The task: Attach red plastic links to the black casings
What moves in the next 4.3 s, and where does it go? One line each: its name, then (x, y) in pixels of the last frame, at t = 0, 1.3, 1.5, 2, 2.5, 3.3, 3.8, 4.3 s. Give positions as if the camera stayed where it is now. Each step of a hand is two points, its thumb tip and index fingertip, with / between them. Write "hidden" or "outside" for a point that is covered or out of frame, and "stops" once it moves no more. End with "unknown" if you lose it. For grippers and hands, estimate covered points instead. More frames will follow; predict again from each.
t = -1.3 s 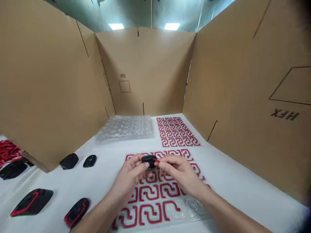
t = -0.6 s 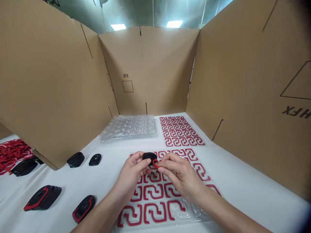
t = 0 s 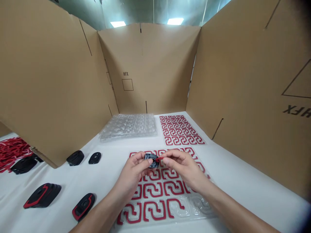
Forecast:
left hand: (155, 159)/(153, 159) (153, 158)/(147, 162) (153, 157)/(148, 160) (151, 156)/(147, 161) (150, 157)/(146, 163) (151, 157)/(145, 165) (151, 157)/(145, 162) (151, 154)/(147, 156)
right hand: (163, 159)/(161, 160) (166, 155)/(163, 161) (166, 156)/(160, 155) (166, 155)/(160, 155) (164, 154)/(167, 165) (168, 152)/(168, 162) (167, 153)/(167, 161) (164, 153)/(160, 156)

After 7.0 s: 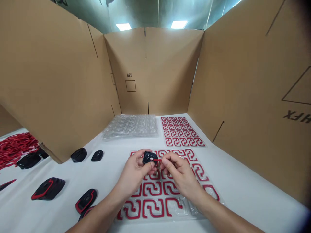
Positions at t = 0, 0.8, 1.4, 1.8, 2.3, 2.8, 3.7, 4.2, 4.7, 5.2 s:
red plastic link: (159, 161) (159, 160) (155, 167) (162, 159) (163, 157) (160, 158) (156, 161) (156, 163) (163, 159) (164, 160)
left hand: (159, 162)/(154, 153) (159, 163)/(155, 154) (156, 161)/(157, 159) (158, 163)/(158, 162) (158, 162)/(159, 162) (153, 154)/(156, 160) (155, 158)/(156, 156) (156, 159)/(156, 157) (155, 160)/(157, 156) (154, 155)/(157, 157)
right hand: (162, 158)/(162, 167) (163, 157)/(163, 165) (156, 174)/(160, 180) (165, 158)/(167, 171) (166, 153)/(166, 166) (163, 158)/(165, 164) (158, 164)/(159, 164) (159, 166)/(158, 173) (169, 155)/(168, 159) (166, 152)/(166, 160)

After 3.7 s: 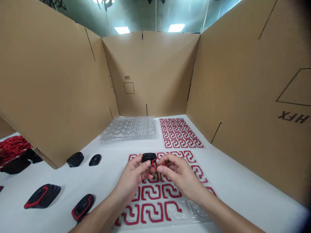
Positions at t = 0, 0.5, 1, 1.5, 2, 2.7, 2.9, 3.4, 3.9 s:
black plastic casing: (149, 158) (150, 158) (151, 160) (152, 164) (152, 163) (150, 165) (150, 165) (146, 161) (150, 162)
red plastic link: (155, 164) (154, 166) (162, 161) (163, 163) (160, 161) (159, 163) (159, 165) (158, 160) (161, 161)
left hand: (154, 161)/(154, 159) (154, 162)/(154, 159) (153, 163)/(156, 159) (153, 158)/(156, 160) (156, 161)/(156, 163) (157, 161)/(155, 165) (158, 163)/(156, 167) (152, 158)/(150, 159) (152, 159)/(151, 159)
right hand: (157, 167)/(158, 167) (158, 169)/(156, 176) (168, 158)/(166, 162) (165, 155)/(165, 162) (160, 160)/(160, 163) (158, 162)/(161, 168) (157, 165)/(157, 170) (158, 162)/(160, 157) (158, 161)/(157, 166)

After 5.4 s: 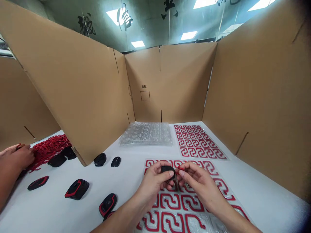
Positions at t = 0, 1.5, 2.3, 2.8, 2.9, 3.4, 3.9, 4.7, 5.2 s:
black plastic casing: (168, 172) (168, 171) (169, 172) (166, 180) (165, 179) (163, 180) (165, 180) (163, 173) (162, 171)
red plastic link: (178, 172) (182, 171) (183, 169) (181, 171) (181, 172) (184, 177) (185, 178) (178, 173) (176, 173)
left hand: (175, 171)/(170, 167) (166, 164)/(175, 164) (166, 164)/(176, 162) (174, 170)/(174, 173) (176, 173)/(175, 175) (174, 174)/(173, 181) (179, 178)/(174, 184) (175, 166)/(172, 174) (177, 169)/(175, 175)
right hand: (179, 170)/(178, 171) (185, 166)/(185, 172) (186, 164)/(185, 170) (184, 166)/(185, 171) (184, 167)/(185, 171) (181, 170)/(177, 173) (180, 171)/(177, 174) (179, 170)/(182, 177) (178, 178)/(175, 182)

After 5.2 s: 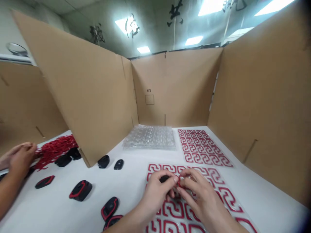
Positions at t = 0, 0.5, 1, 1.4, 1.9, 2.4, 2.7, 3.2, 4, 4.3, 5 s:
black plastic casing: (165, 179) (163, 182) (164, 183) (165, 184) (162, 175) (170, 190) (170, 183) (172, 192) (169, 192) (169, 193) (169, 187)
red plastic link: (180, 183) (177, 182) (178, 184) (180, 186) (191, 171) (191, 187) (195, 172) (196, 185) (191, 211) (187, 208) (184, 193)
left hand: (181, 179)/(178, 184) (173, 171)/(171, 178) (173, 173)/(171, 180) (171, 168)/(172, 175) (169, 173)/(172, 178) (175, 190)/(178, 192) (168, 188)/(177, 186) (174, 188)/(179, 187) (176, 192)/(175, 195) (174, 189)/(175, 194) (185, 188)/(179, 192)
right hand: (181, 188)/(179, 192) (183, 188)/(181, 172) (183, 187)/(181, 178) (186, 191)/(184, 185) (189, 176)/(190, 168) (188, 187)/(191, 194) (196, 172)/(191, 167) (196, 175)/(195, 173) (196, 190)/(190, 191) (189, 208)/(190, 209) (184, 187)/(183, 192)

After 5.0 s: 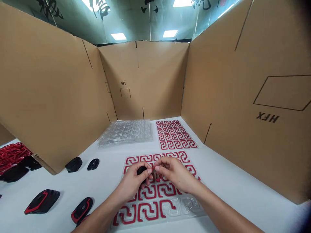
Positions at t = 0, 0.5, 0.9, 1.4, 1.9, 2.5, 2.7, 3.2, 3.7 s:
black plastic casing: (142, 172) (143, 175) (143, 173) (144, 174) (144, 175) (154, 186) (152, 181) (147, 171) (102, 150)
red plastic link: (155, 173) (156, 180) (173, 205) (171, 208) (169, 211) hidden hidden hidden hidden
left hand: (155, 169)/(151, 173) (157, 175)/(153, 176) (153, 172)/(152, 175) (153, 174)/(155, 174) (147, 174)/(153, 173) (159, 189)/(159, 183) (157, 185)/(155, 180) (154, 170)/(154, 170) (104, 140)/(112, 146)
right hand: (155, 168)/(155, 172) (158, 189)/(160, 189) (177, 209)/(173, 213) unknown

